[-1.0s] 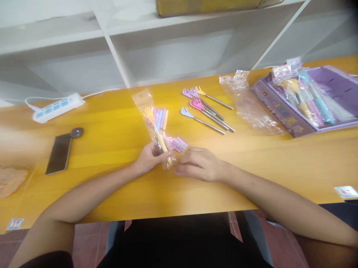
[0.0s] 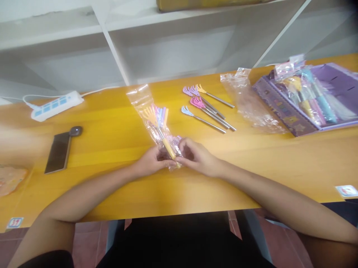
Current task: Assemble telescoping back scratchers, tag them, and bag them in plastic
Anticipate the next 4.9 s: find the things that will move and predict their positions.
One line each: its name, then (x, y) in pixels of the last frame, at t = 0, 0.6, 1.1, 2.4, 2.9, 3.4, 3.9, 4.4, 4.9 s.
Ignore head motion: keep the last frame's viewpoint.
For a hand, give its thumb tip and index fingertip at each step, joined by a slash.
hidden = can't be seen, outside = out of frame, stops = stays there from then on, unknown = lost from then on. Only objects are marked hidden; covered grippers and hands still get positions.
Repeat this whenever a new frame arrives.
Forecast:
yellow back scratcher in clear plastic bag: (161, 134) (164, 136) (166, 137) (174, 193) (174, 192) (173, 192) (174, 193) stops
purple paper tag: (177, 141) (177, 141) (177, 141) (180, 142) (185, 138) (179, 156) (180, 139) stops
left hand: (177, 164)/(177, 154) (176, 166)/(178, 155) (173, 166)/(177, 153) (171, 151)/(173, 147) (170, 155)/(174, 150) (164, 143)/(155, 146) (167, 151)/(164, 149) (172, 161)/(177, 146) (171, 158)/(177, 145)
right hand: (175, 159)/(183, 156) (177, 162)/(182, 170) (181, 160)/(184, 169) (180, 148)/(182, 140) (189, 139)/(192, 140) (186, 158)/(187, 159) (186, 145)/(190, 141) (187, 141)/(190, 139) (187, 142)/(187, 134)

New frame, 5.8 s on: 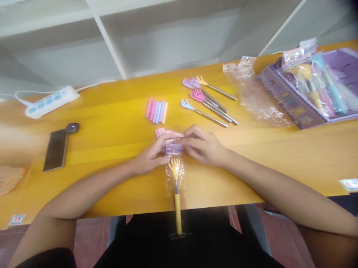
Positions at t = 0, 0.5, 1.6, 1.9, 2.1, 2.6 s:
left hand: (172, 160)/(180, 138) (172, 162)/(180, 139) (174, 153)/(177, 150) (174, 153)/(177, 148) (174, 154)/(176, 148) (171, 154)/(175, 146)
right hand: (187, 146)/(175, 143) (184, 143)/(179, 131) (177, 157)/(182, 152) (174, 155)/(178, 145) (175, 154)/(178, 146) (178, 155)/(177, 146)

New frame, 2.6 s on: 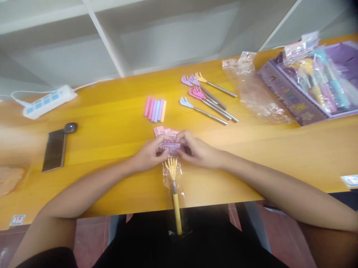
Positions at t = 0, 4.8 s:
yellow back scratcher in clear plastic bag: (175, 188) (345, 71)
left hand: (170, 153)/(174, 145) (138, 116)/(137, 116)
right hand: (177, 153)/(176, 145) (217, 107)/(225, 104)

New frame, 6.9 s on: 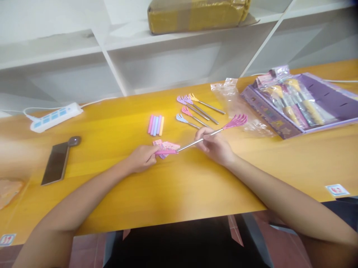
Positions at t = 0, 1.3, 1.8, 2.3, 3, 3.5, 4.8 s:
pink handle grip: (166, 152) (164, 153) (164, 155) (156, 141) (157, 142) (154, 143) (152, 146)
pink claw with telescoping metal shaft: (213, 134) (213, 145) (213, 146) (199, 127) (195, 129) (191, 133) (184, 140)
left hand: (152, 156)/(159, 158) (153, 157)/(160, 161) (155, 158)/(161, 162) (149, 147)/(154, 148) (149, 144)/(151, 148) (145, 143)/(148, 147) (144, 144)/(148, 148)
right hand: (202, 137)/(198, 140) (198, 148)/(193, 155) (198, 150)/(195, 160) (218, 113)/(214, 120) (208, 121)/(207, 128) (204, 128)/(201, 134) (194, 137)/(193, 140)

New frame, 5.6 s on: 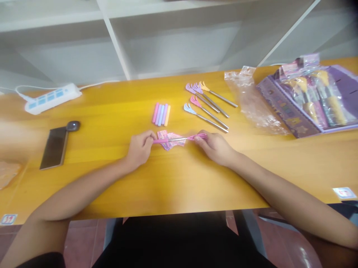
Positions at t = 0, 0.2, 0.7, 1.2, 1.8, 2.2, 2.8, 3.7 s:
pink handle grip: (160, 141) (160, 142) (162, 142) (164, 140) (165, 140) (165, 141) (164, 140) (154, 93)
pink claw with telescoping metal shaft: (187, 138) (187, 139) (187, 140) (189, 137) (190, 138) (190, 138) (190, 137) (191, 90)
left hand: (150, 138)/(154, 143) (150, 139)/(154, 144) (153, 141)/(156, 145) (154, 138)/(159, 142) (157, 139)/(160, 145) (156, 139)/(161, 145) (160, 143)/(159, 145) (151, 90)/(142, 108)
right hand: (193, 137)/(194, 142) (192, 138)/(193, 143) (191, 138)/(193, 144) (194, 136)/(194, 141) (194, 138)/(196, 141) (195, 138)/(196, 142) (195, 137)/(197, 142) (198, 94)/(194, 93)

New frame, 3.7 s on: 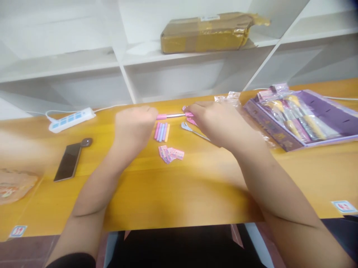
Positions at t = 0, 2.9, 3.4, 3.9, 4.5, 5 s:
pink handle grip: (156, 118) (70, 94) (68, 97) (99, 93) (149, 111) (149, 110)
pink claw with telescoping metal shaft: (184, 115) (209, 75) (208, 75) (205, 75) (180, 108) (182, 107)
left hand: (154, 115)/(147, 128) (70, 98)/(72, 99) (75, 100)/(74, 103) (102, 93)/(101, 103) (139, 113)/(139, 119) (142, 112)/(142, 120)

